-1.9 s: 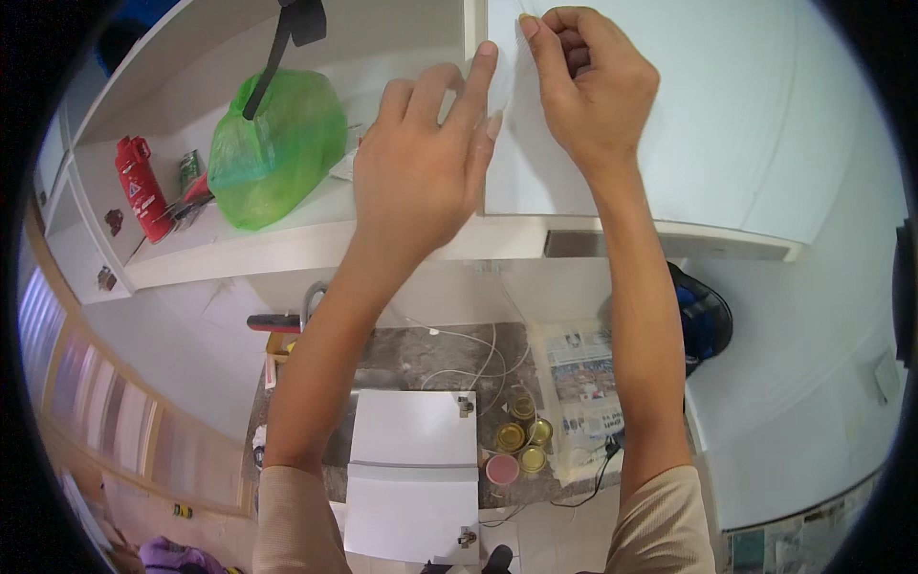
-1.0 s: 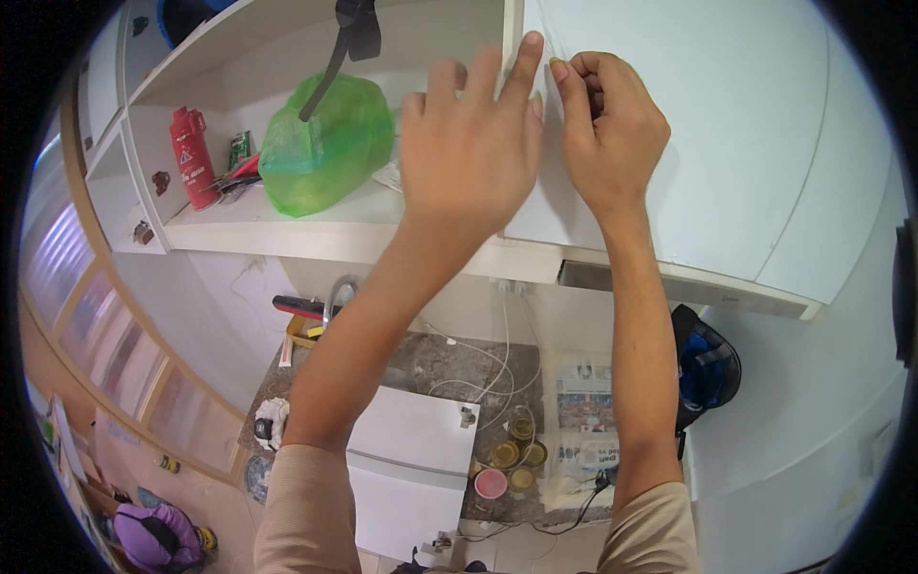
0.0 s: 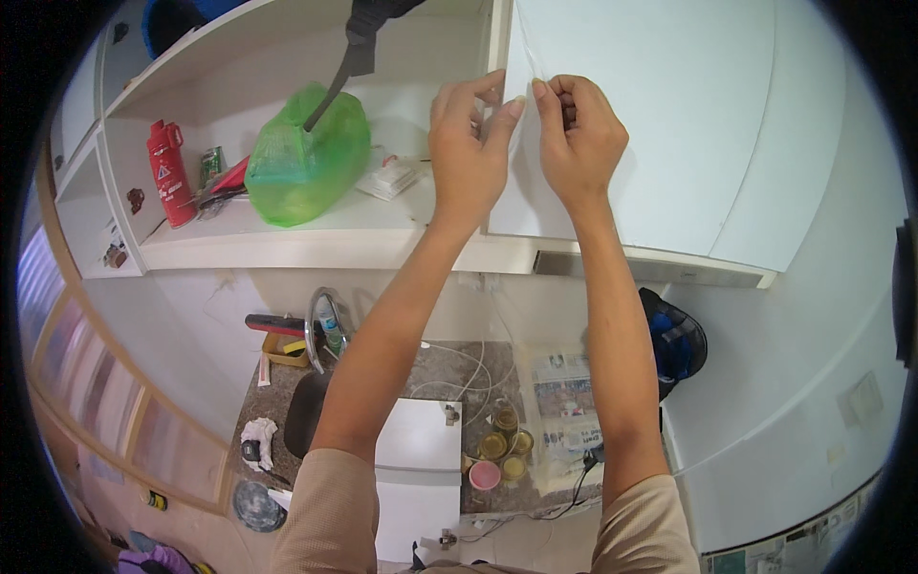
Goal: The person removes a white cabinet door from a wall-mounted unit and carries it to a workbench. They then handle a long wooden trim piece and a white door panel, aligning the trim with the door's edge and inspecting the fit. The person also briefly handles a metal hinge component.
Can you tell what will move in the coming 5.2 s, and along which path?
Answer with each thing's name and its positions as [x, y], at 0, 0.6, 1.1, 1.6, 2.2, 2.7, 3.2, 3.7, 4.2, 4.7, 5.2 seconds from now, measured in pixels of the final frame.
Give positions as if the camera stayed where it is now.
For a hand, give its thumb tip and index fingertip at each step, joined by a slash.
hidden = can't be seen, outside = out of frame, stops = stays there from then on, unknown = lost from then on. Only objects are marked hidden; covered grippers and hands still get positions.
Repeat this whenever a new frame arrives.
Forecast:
clear plastic film: [532, 60] [532, 66] [535, 79] [525, 116] [524, 114] hidden hidden hidden hidden hidden hidden
left hand: [523, 111]/[504, 80] [522, 86]/[502, 79] [473, 123]/[466, 123] [404, 179]/[398, 179] [405, 179]/[397, 178] [430, 160]/[418, 152] unknown

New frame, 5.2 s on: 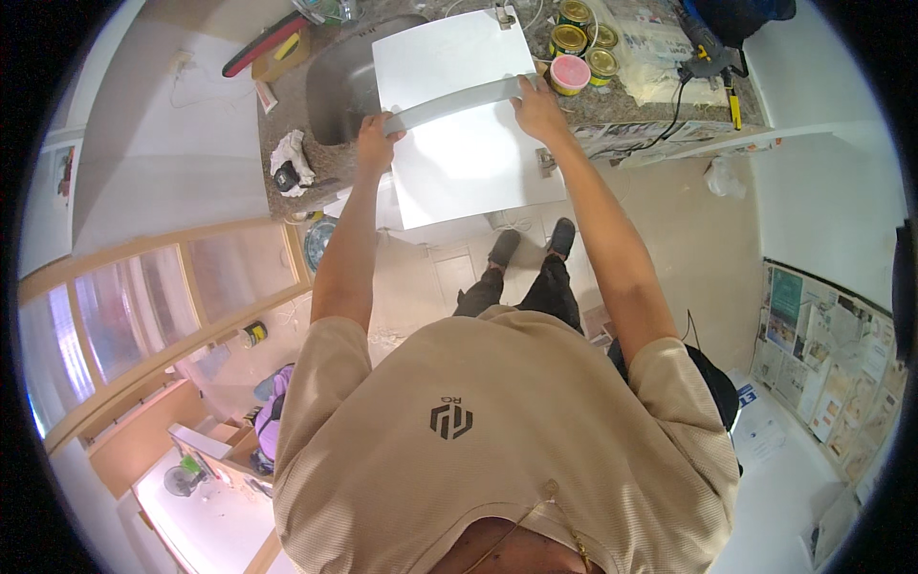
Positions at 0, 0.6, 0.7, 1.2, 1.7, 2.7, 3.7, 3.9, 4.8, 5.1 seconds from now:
long grey trim strip: [455, 102] [460, 150] [463, 191] [486, 244] [480, 196] [492, 222] stops
left hand: [404, 133]/[390, 114] [382, 193]/[382, 186] [381, 221]/[384, 215] [402, 248]/[409, 244] [389, 220]/[391, 208] [413, 230]/[412, 226] [420, 216]/[416, 212] [422, 212]/[421, 212] [424, 213]/[403, 222] [423, 213]/[403, 222]
right hand: [517, 101]/[524, 76] [535, 122]/[543, 99] [541, 172]/[546, 155] [562, 233]/[568, 220] [557, 178]/[562, 161] [558, 210]/[552, 198] [559, 203]/[553, 197] [557, 200]/[553, 198] [552, 204]/[551, 184] [547, 201]/[551, 188]

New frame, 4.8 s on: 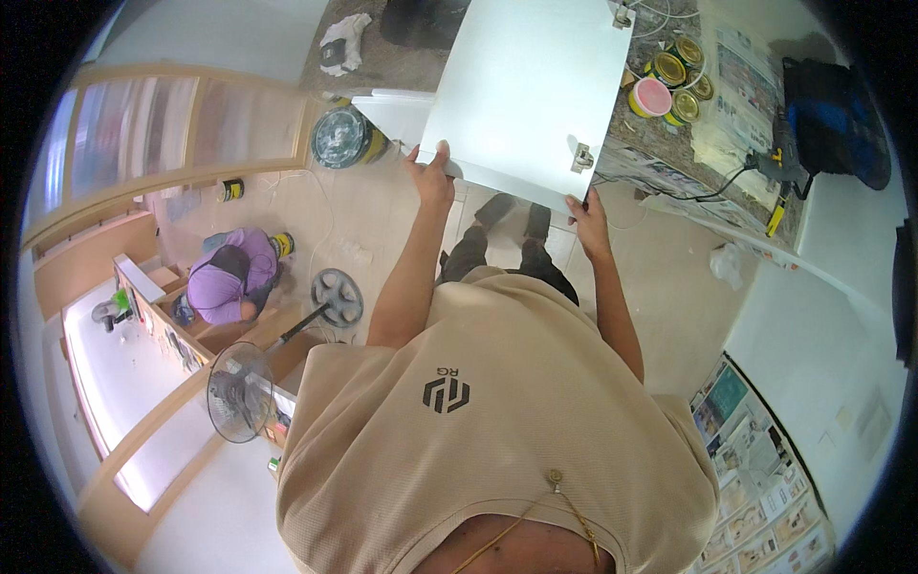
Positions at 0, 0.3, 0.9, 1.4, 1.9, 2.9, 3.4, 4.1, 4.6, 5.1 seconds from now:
long grey trim strip: [501, 182] [501, 181] [502, 182] [497, 182] [493, 180] [491, 180] [491, 178] [499, 177] [513, 179] [524, 176]
left hand: [445, 145]/[421, 145] [444, 145]/[421, 144] [439, 147]/[418, 145] [428, 149]/[410, 147] [420, 147]/[407, 143] [425, 144]/[430, 143] [436, 142]/[443, 140] [436, 151]/[411, 149] [451, 168]/[440, 154] [460, 171]/[447, 149]
right hand: [568, 198]/[576, 180] [565, 193]/[573, 184] [563, 203]/[568, 189] [562, 208]/[564, 195] [559, 194]/[556, 196] [560, 203]/[555, 191] [561, 201]/[557, 190] [576, 191]/[566, 189] [605, 198]/[598, 192] [620, 201]/[613, 197]

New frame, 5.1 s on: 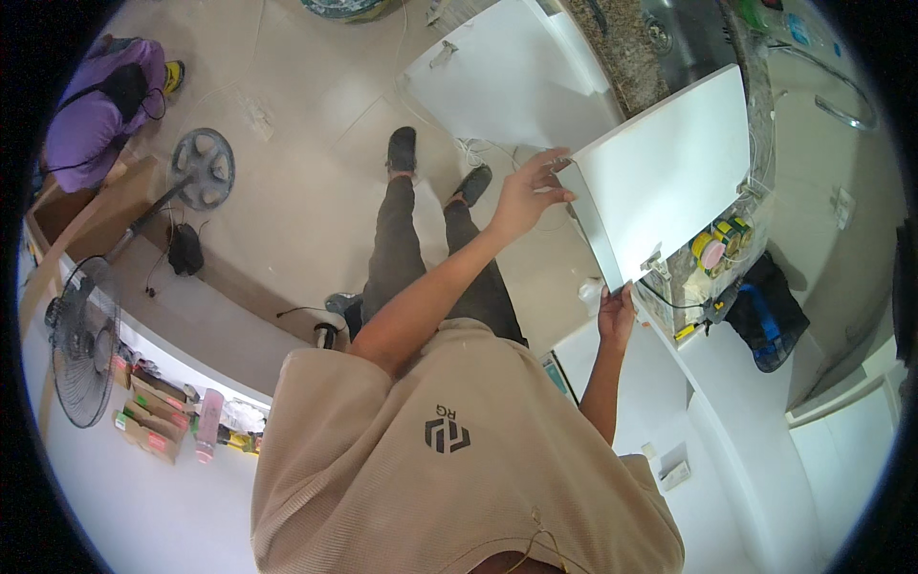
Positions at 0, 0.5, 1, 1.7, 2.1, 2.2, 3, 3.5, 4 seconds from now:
long grey trim strip: [592, 227] [588, 228] [582, 224] [569, 215] [568, 209] [567, 210] [575, 219] stops
left hand: [569, 197]/[567, 157] [570, 196]/[565, 162] [573, 161]/[554, 146] [561, 150]/[544, 136] [564, 154]/[558, 144] [563, 154]/[558, 144] [583, 174]/[570, 169] [580, 175]/[566, 156] [582, 175]/[570, 157]
right hand: [630, 287]/[625, 278] [628, 285]/[621, 278] [617, 274]/[612, 268] [607, 261]/[600, 252] [610, 260]/[600, 249] stops

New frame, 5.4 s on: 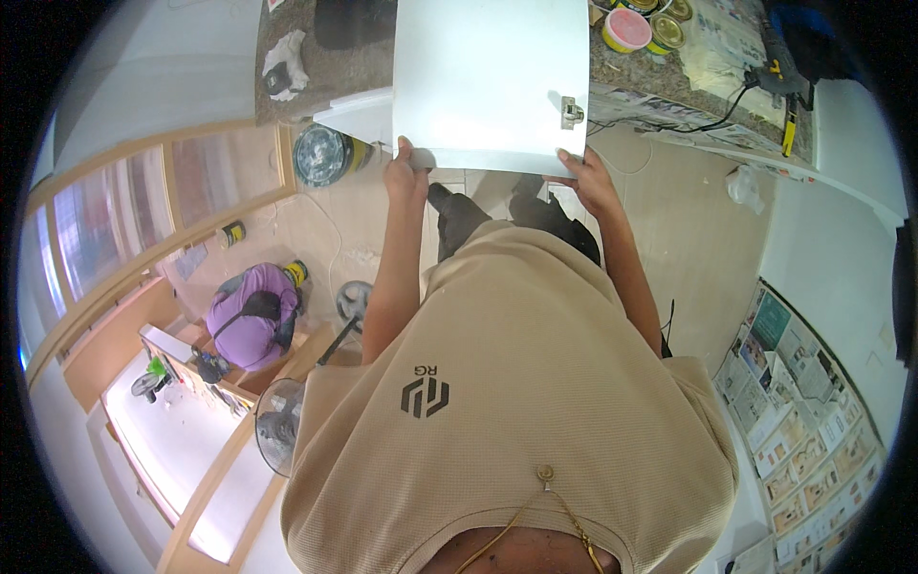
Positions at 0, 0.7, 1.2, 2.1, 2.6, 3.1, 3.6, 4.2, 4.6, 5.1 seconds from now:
long grey trim strip: [488, 161] [494, 158] [489, 160] [504, 160] [517, 160] [508, 160] [510, 161] [492, 151] stops
left hand: [399, 141]/[407, 136] [406, 137]/[411, 132] [395, 133]/[404, 134] [450, 181]/[471, 111] [469, 166]/[495, 93] [455, 168]/[489, 100] [463, 168]/[486, 115] [400, 149]/[404, 141] [410, 138]/[407, 138] [424, 130]/[400, 140]
right hand: [560, 151]/[557, 144] [563, 155]/[563, 142] [557, 160]/[560, 144] [535, 179]/[565, 133] [539, 178]/[570, 129] [531, 181]/[557, 127] [532, 177]/[563, 132] [574, 145]/[584, 141] [569, 142]/[574, 139] [563, 143]/[572, 128]

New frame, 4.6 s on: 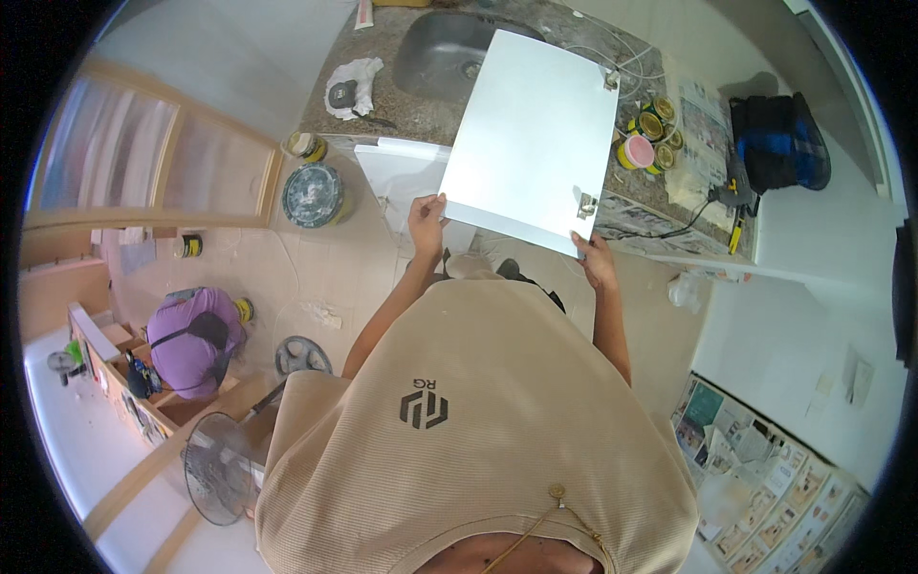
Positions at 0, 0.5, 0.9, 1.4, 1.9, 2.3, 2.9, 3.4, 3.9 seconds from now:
long grey trim strip: [512, 227] [511, 230] [512, 229] [512, 227] [512, 240] [514, 253] [520, 263] [516, 252] [522, 265]
left hand: [444, 199]/[437, 198] [463, 194]/[433, 197] [470, 187]/[434, 194] [470, 190]/[433, 197] [472, 223]/[437, 216] [482, 243]/[445, 221] [479, 245]/[464, 234] [402, 226]/[436, 204] [394, 285]/[453, 220]
right hand: [573, 234]/[573, 233] [569, 234]/[573, 224] [565, 235]/[566, 219] [569, 240]/[567, 226] [567, 255]/[569, 235] [576, 268]/[574, 258] [583, 272]/[581, 273] [597, 273]/[599, 269] [624, 274]/[625, 271]

